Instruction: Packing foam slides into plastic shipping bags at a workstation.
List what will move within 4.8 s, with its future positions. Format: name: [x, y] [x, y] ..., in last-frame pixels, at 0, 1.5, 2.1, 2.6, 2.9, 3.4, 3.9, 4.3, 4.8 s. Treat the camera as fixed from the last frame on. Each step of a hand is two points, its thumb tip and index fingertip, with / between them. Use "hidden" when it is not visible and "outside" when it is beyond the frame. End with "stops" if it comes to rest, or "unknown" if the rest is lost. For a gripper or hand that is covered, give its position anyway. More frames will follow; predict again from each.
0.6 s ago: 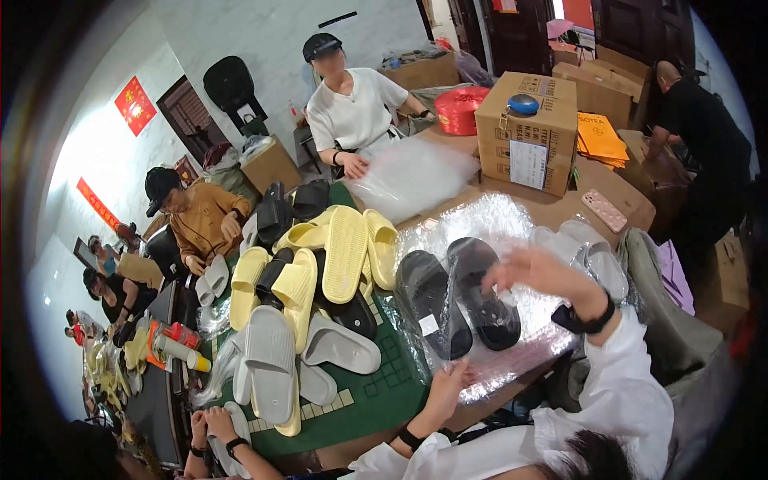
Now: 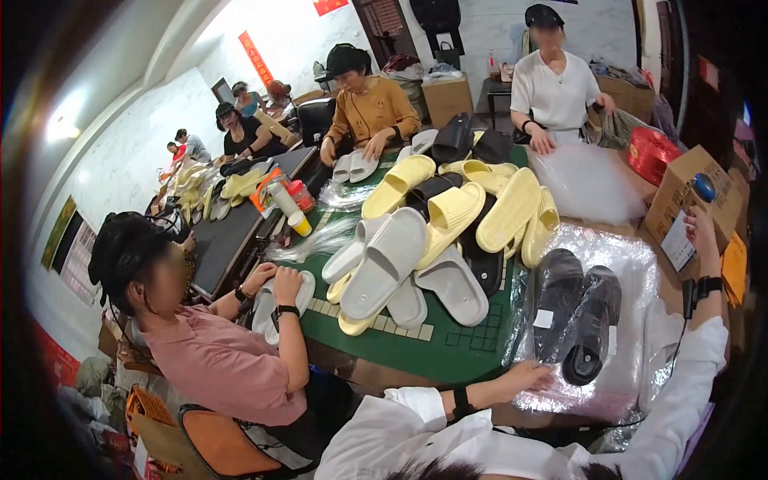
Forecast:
black slides in a clear bag: [574, 314] [569, 323] [677, 317] [670, 335] stops
light grey foam slide: [384, 262] [384, 262] [384, 262] [384, 262] [378, 263] [383, 257] [550, 332] [621, 337] [610, 334]
light grey foam slide: [350, 252] [350, 252] [350, 252] [350, 252] [343, 262] [333, 277] [450, 316] [569, 344] [561, 350]
left hand: [552, 367]/[553, 378] [558, 376]/[567, 379] [541, 371]/[551, 372] [447, 266]/[445, 250] [367, 278]/[339, 241] [367, 254]/[366, 241] [523, 329]/[530, 312] [576, 376]/[581, 335] [528, 368]/[529, 351]
right hand: [692, 205]/[691, 206] [575, 395]/[576, 358] [708, 308]/[708, 289] [698, 388]/[695, 373] [634, 401]/[631, 388] [595, 403]/[593, 394] [541, 406]/[580, 352] [629, 360]/[652, 337] [562, 349]/[571, 340]

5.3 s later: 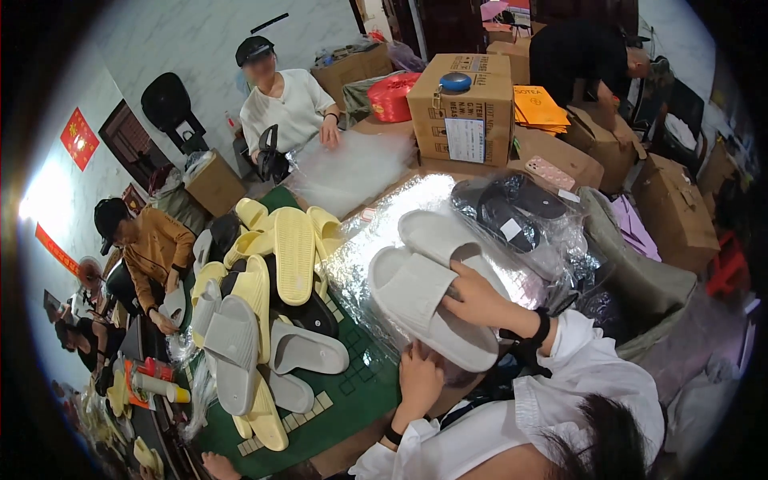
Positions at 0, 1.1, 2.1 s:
light grey foam slide: [454, 254] [510, 384] [476, 284]
light grey foam slide: [430, 307] [453, 357] [470, 342]
clear plastic bag: [408, 258] [435, 265] [426, 272]
left hand: [438, 364]/[435, 349] [411, 347]/[407, 327] [473, 339]/[471, 306]
right hand: [446, 301]/[443, 286] [529, 371]/[492, 364] [493, 330]/[483, 307]

